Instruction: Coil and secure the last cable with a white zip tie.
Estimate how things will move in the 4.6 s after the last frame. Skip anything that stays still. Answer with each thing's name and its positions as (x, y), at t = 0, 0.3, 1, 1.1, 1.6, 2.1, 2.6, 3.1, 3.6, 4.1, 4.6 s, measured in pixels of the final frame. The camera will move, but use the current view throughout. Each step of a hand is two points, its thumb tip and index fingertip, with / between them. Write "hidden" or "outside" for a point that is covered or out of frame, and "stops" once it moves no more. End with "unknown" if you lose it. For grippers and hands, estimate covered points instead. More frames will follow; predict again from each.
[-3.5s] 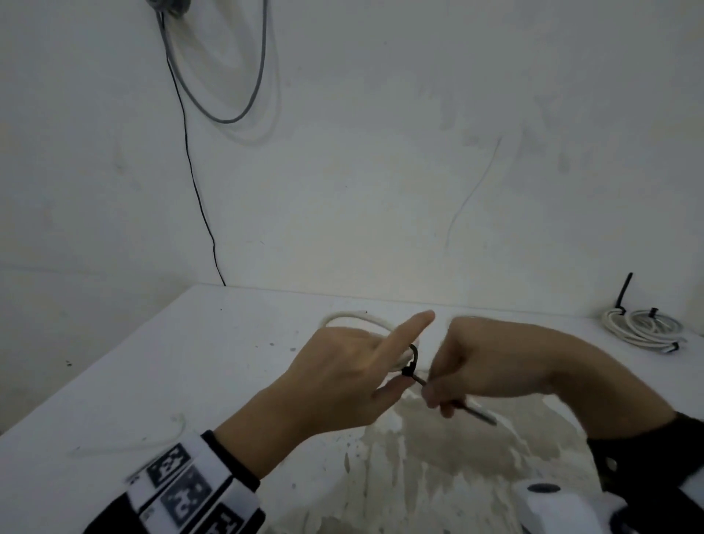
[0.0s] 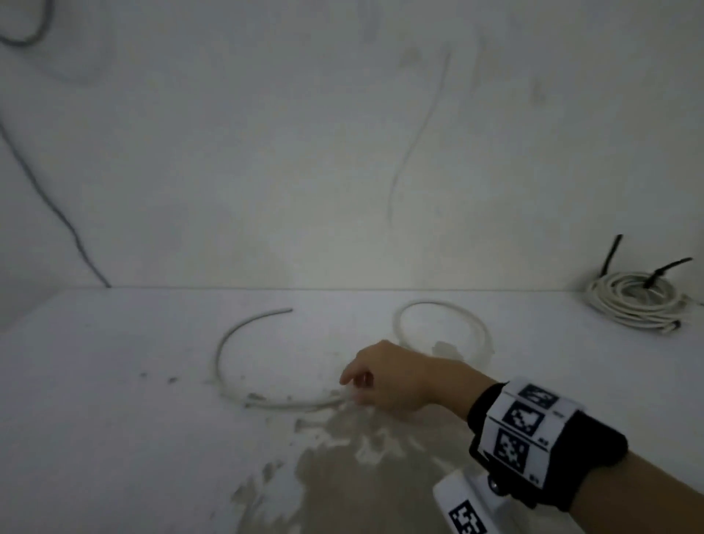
short white cable: hidden hidden (393, 63) (314, 119) (128, 244) outside (241, 414) (186, 415) (169, 459) (16, 286) outside

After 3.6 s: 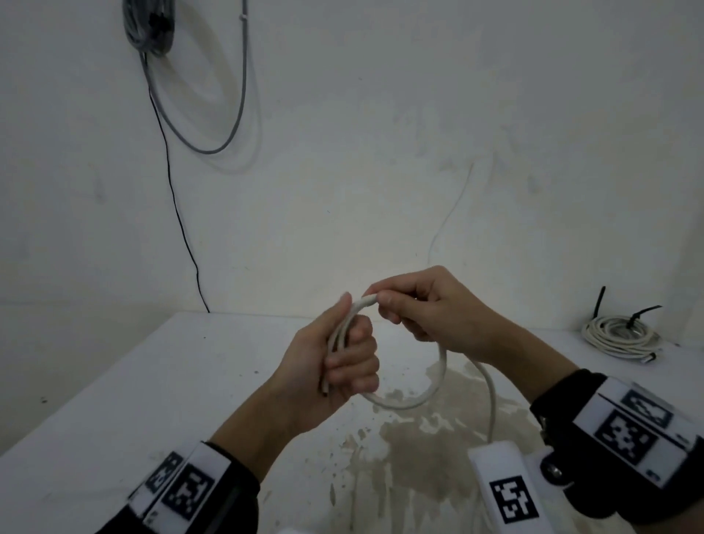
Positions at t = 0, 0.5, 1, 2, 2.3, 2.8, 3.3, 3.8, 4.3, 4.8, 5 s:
short white cable: (391, 352) (294, 287) (288, 310) (347, 355) (351, 347) (369, 329) (379, 322) (383, 321) (385, 313) (363, 365) (366, 393)
left hand: (352, 288)/(356, 337) (218, 253)/(244, 274) (330, 299)/(327, 324) (321, 287)/(304, 321) (304, 289)/(299, 326) (332, 287)/(349, 297) (338, 292)/(372, 304) (296, 237)/(401, 262) (362, 248)/(406, 263) (340, 295)/(324, 327) (355, 304)/(341, 343)
right hand: (379, 291)/(361, 298) (386, 336)/(386, 348) (337, 344)/(353, 329) (394, 302)/(349, 343) (369, 323)/(355, 337) (399, 276)/(378, 284) (407, 261)/(399, 295) (409, 283)/(400, 301) (412, 288)/(408, 303) (399, 310)/(375, 326) (366, 296)/(364, 350)

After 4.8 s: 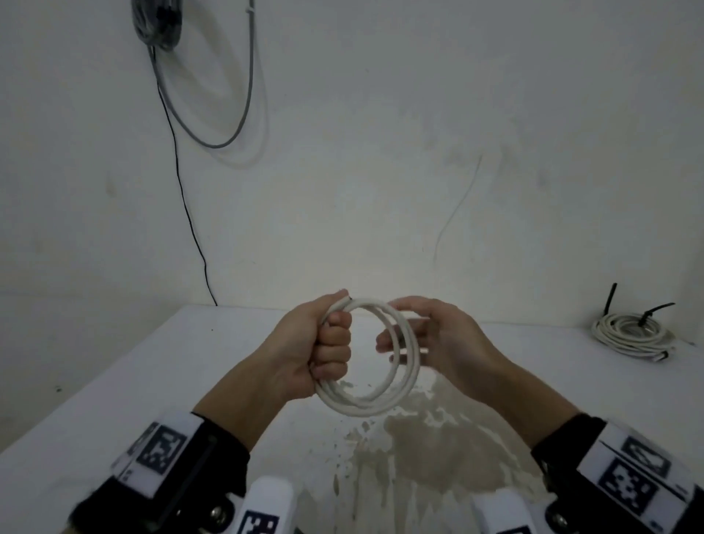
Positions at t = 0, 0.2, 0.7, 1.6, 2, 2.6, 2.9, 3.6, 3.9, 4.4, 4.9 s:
short white cable: (367, 357) (370, 384) (318, 413) (196, 404) (219, 405) (68, 478) (13, 506) (203, 418) (238, 414) (254, 405) (245, 416)
white zip tie: (116, 474) (116, 474) (116, 474) (116, 474) (116, 474) (116, 474) (151, 465) (209, 396) (254, 382) (235, 380) (243, 365)
left hand: (345, 287)/(328, 318) (359, 296)/(345, 334) (314, 301)/(308, 358) (94, 371)/(158, 403) (163, 353)/(187, 364) (57, 399)/(70, 426) (13, 423)/(23, 451) (195, 364)/(206, 365) (234, 355)/(245, 352) (236, 345)/(255, 359) (244, 343)/(244, 377)
right hand: (404, 302)/(380, 318) (371, 288)/(368, 342) (312, 304)/(317, 357) (253, 331)/(241, 374) (269, 345)/(270, 374) (142, 380)/(118, 436) (161, 464)/(160, 463) (210, 366)/(200, 355) (244, 353)/(236, 349) (264, 395)/(258, 398) (246, 376)/(243, 377)

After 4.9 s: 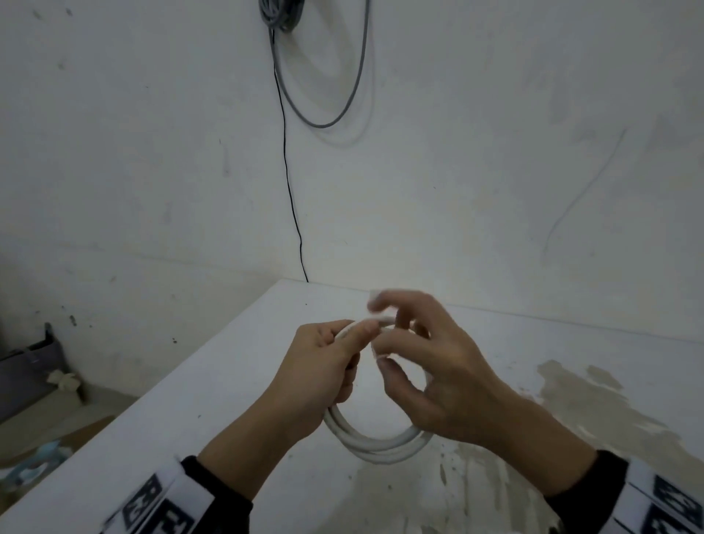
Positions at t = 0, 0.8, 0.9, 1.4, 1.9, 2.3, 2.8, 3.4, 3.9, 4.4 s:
short white cable: (377, 392) (399, 393) (401, 394) (401, 381) (404, 384) (409, 391) (404, 376) (407, 385) stops
white zip tie: (375, 341) (404, 331) (409, 325) (396, 320) (390, 341) (397, 344) (423, 337) (427, 337) (424, 339) (430, 345)
left hand: (373, 320)/(373, 353) (386, 329)/(361, 367) (387, 325)/(360, 362) (377, 312)/(394, 336) (372, 312)/(392, 343) (381, 311)/(400, 331) (418, 334)/(410, 352) (412, 331)/(419, 371) (414, 338)/(407, 365) (415, 344)/(408, 369)
right hand: (379, 352)/(376, 353) (414, 332)/(405, 335) (414, 329)/(408, 333) (402, 307)/(404, 302) (397, 312)/(391, 322) (398, 314)/(391, 322) (421, 331)/(394, 297) (419, 334)/(399, 313) (418, 369)/(404, 312) (433, 378)/(424, 334)

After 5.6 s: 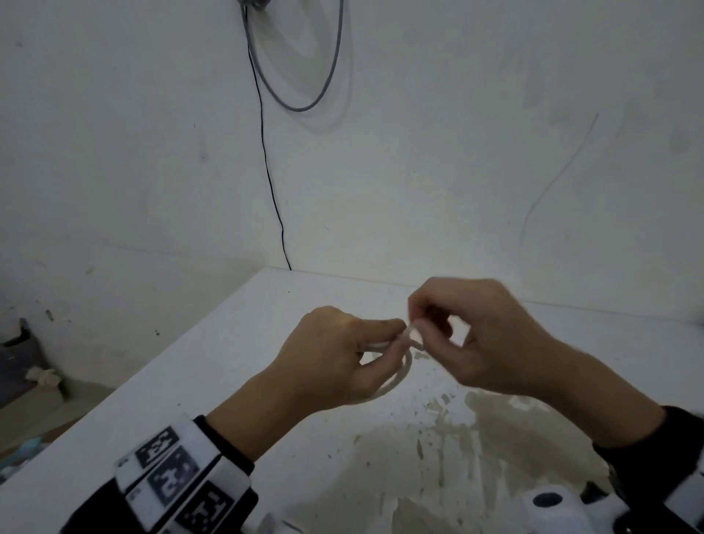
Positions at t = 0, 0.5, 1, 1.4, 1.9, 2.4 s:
short white cable: (387, 372) hidden hidden hidden (431, 364) (478, 373)
white zip tie: (411, 335) (420, 357) (416, 355) (431, 331) (454, 324) (490, 308)
left hand: (401, 336)/(404, 346) (405, 365)/(410, 354) (411, 360)/(397, 368) (428, 338)/(429, 332) (445, 331)/(464, 325) (487, 313)/(479, 355)
right hand: (423, 313)/(421, 325) (424, 354)/(436, 383) (422, 350)/(462, 347) (440, 323)/(494, 329) (460, 312)/(492, 330) (490, 287)/(546, 303)

